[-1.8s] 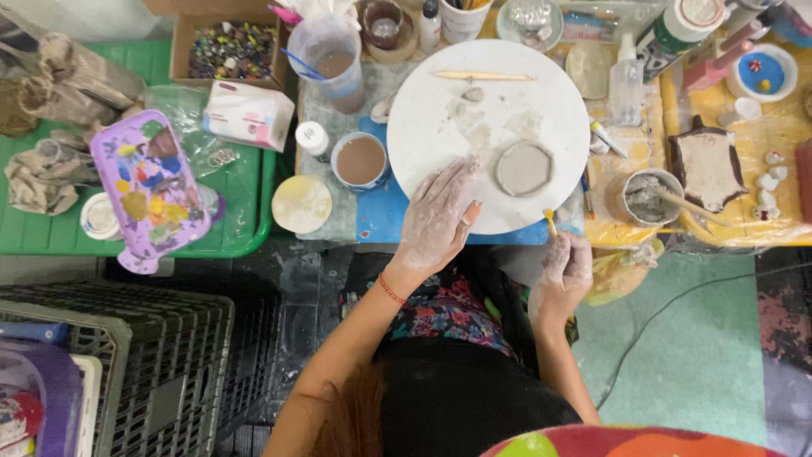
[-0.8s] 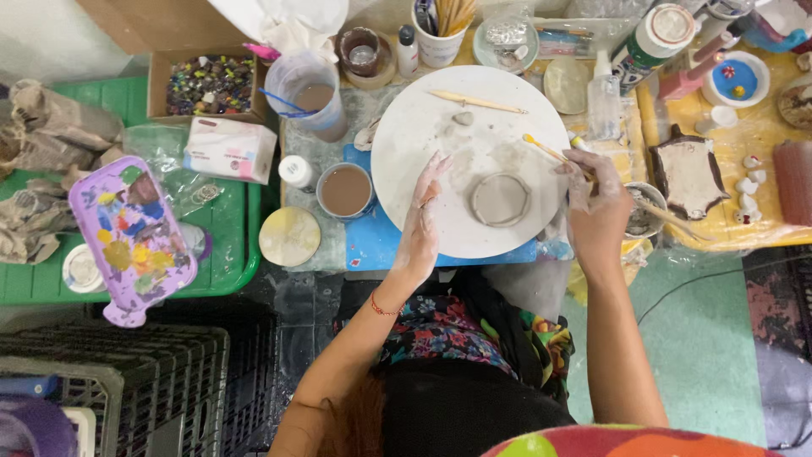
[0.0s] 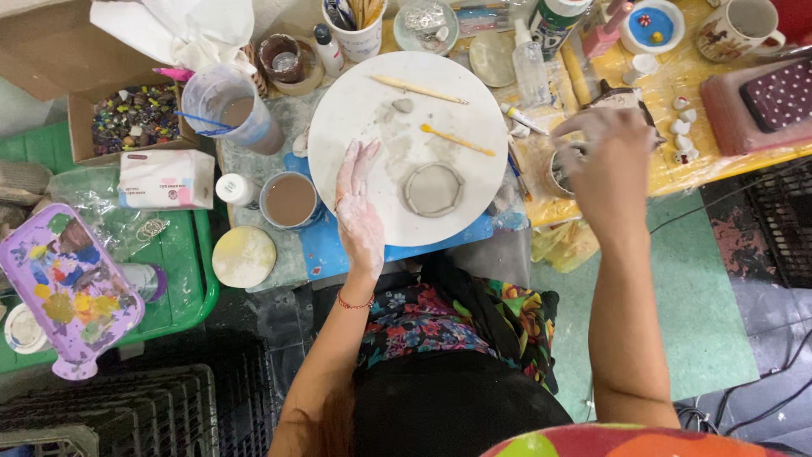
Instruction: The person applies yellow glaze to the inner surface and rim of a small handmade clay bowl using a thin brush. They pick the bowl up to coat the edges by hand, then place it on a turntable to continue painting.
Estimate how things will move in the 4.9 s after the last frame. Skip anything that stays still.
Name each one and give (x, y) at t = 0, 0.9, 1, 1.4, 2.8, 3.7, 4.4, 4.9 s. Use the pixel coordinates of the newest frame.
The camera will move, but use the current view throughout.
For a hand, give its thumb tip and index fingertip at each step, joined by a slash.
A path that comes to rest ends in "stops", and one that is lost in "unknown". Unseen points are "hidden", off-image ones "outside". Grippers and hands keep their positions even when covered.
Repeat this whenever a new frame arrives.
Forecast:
flat wooden modeling knife: hidden (547, 104) (537, 100) (539, 93) (474, 238) (491, 262) (590, 171) (648, 208)
left hand: (346, 196)/(355, 145) (347, 201)/(362, 153) (349, 198)/(365, 152) (347, 199)/(365, 154) (356, 199)/(372, 152) (443, 239)/(437, 204) (473, 219)/(469, 171) (414, 217)/(403, 174)
right hand: (556, 147)/(560, 137) (546, 133)/(555, 130) (552, 117)/(561, 121) (554, 100)/(568, 128) (478, 246)/(478, 237) (495, 268)/(500, 257) (576, 200)/(581, 194) (584, 174)/(599, 175)

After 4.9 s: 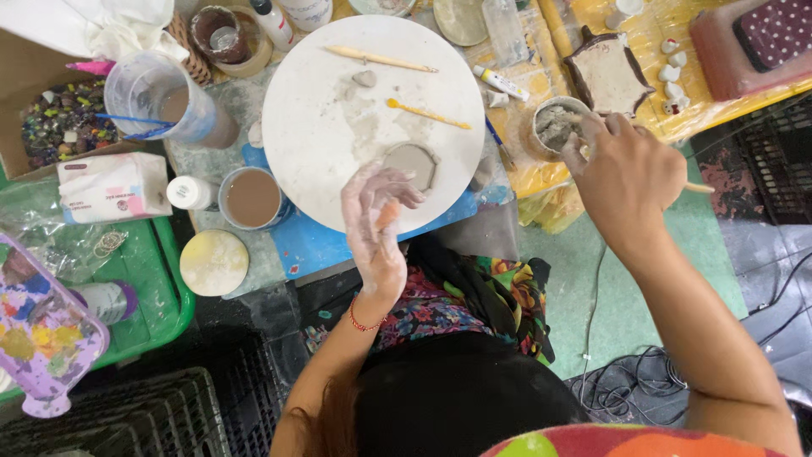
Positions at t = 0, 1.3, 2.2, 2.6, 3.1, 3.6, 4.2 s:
flat wooden modeling knife: (647, 171) (490, 234) (466, 223) (461, 218) (464, 215) (474, 205) (482, 200)
left hand: (393, 214)/(375, 164) (320, 209)/(332, 160) (332, 212)/(344, 171) (337, 211)/(349, 172) (338, 211)/(353, 173) (336, 208)/(347, 171) (319, 208)/(328, 158)
right hand: (576, 139)/(592, 139) (486, 255)/(456, 212) (464, 233)/(461, 223) (456, 221)/(460, 220) (446, 215)/(456, 214) (457, 207)/(466, 192) (469, 202)/(486, 181)

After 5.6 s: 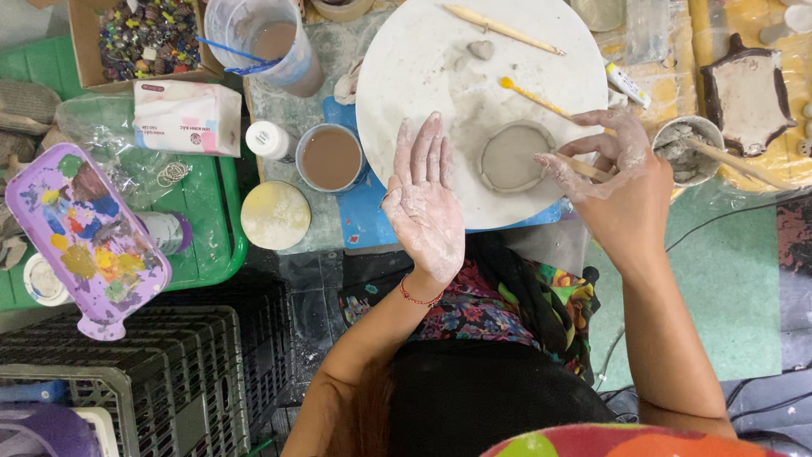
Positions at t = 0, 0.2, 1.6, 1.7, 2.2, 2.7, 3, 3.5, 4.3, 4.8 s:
small gray clay bowl: (516, 157) (514, 157) (440, 136) (419, 91) (283, 18) outside outside outside outside outside
thin yellow sculpting tool: (544, 103) (544, 103) (544, 103) (544, 103) (419, 105) outside outside hidden outside outside
flat wooden modeling knife: (593, 171) (590, 169) (665, 34) hidden hidden hidden hidden hidden hidden hidden
left hand: (391, 179)/(407, 120) (393, 177)/(410, 116) (382, 81)/(438, 6) (342, 25)/outside outside outside unknown
right hand: (542, 161)/(583, 124) (537, 156)/(570, 138) (654, 79)/(669, 55) (608, 78)/(628, 63) (448, 115)/(454, 100) (363, 78)/(362, 61) outside outside outside outside

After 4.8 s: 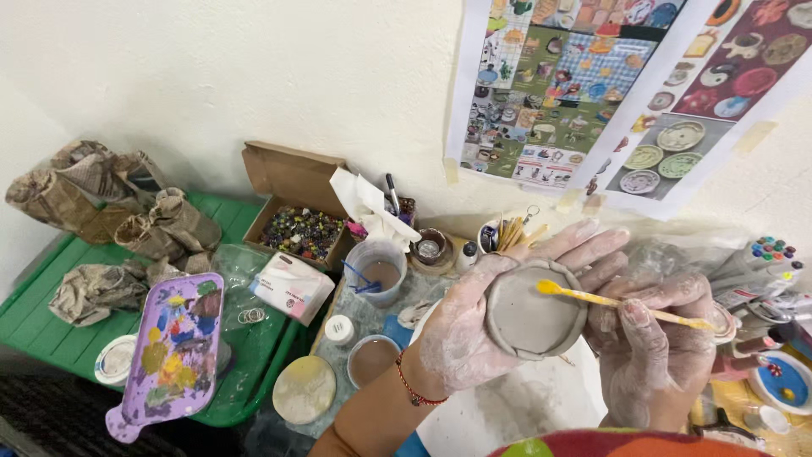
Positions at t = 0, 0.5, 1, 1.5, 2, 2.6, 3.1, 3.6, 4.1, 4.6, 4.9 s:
small gray clay bowl: (535, 308) (541, 297) (538, 277) (532, 280) (534, 284) (528, 281) (525, 282) (517, 281) stops
thin yellow sculpting tool: (625, 306) (630, 317) (605, 307) (593, 311) (590, 318) (586, 324) (572, 314) (567, 314) (575, 313) (573, 311) (569, 310)
left hand: (517, 247)/(597, 224) (525, 231)/(602, 209) (501, 220)/(561, 170) (491, 214)/(542, 149) (485, 222)/(545, 156) (481, 223)/(541, 150) (482, 214)/(534, 154) (465, 217)/(531, 152) (477, 219)/(528, 155) stops
right hand: (633, 306)/(643, 320) (639, 307)/(664, 317) (609, 305)/(645, 307) (596, 309)/(638, 311) (592, 311)/(626, 318) (584, 312)/(616, 327) (566, 308)/(586, 319) (567, 309)/(585, 319) (568, 309)/(582, 319) stops

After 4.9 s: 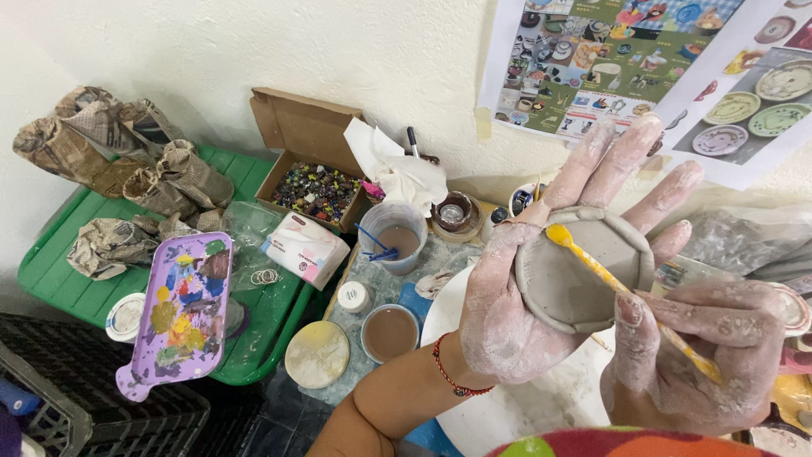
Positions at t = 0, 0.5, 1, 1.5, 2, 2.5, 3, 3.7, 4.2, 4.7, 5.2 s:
thin yellow sculpting tool: (636, 303) (651, 318) (641, 302) (652, 308) (654, 308) (650, 303) (658, 302) (661, 299) (667, 303) (661, 296) (668, 303)
left hand: (542, 191)/(612, 110) (527, 185)/(603, 111) (521, 195)/(615, 118) (534, 189)/(608, 116) (546, 198)/(614, 116) (534, 198)/(612, 122) (537, 202)/(620, 130) (546, 211)/(634, 136) (530, 199)/(629, 134) (539, 198)/(630, 139) (532, 198)/(630, 126)
right hand: (635, 298)/(647, 311) (646, 314)/(678, 337) (640, 310)/(661, 319) (649, 303)/(668, 319) (651, 300)/(670, 319) (649, 300)/(670, 319) (656, 304)/(677, 316) (657, 301)/(678, 317) (668, 301)/(687, 320) (661, 299)/(681, 320) (670, 303)/(688, 321)

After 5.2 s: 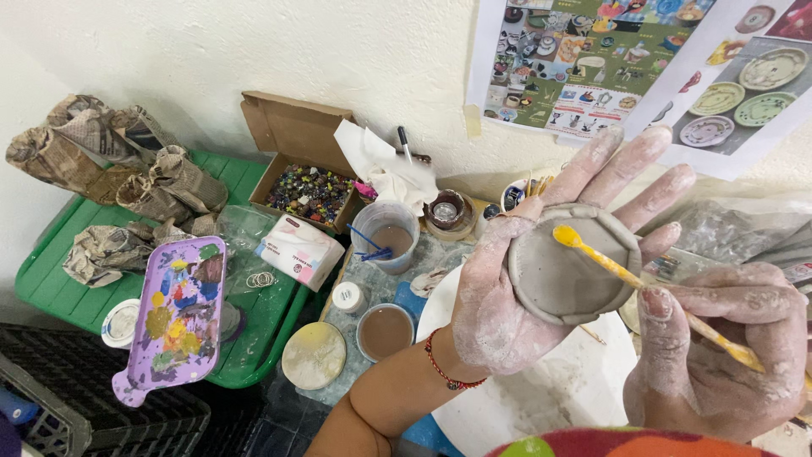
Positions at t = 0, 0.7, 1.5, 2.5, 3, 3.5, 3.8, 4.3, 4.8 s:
thin yellow sculpting tool: (658, 298) (661, 290) (658, 300) (664, 296) (669, 294) (666, 289) (663, 288) (679, 301) (672, 291)

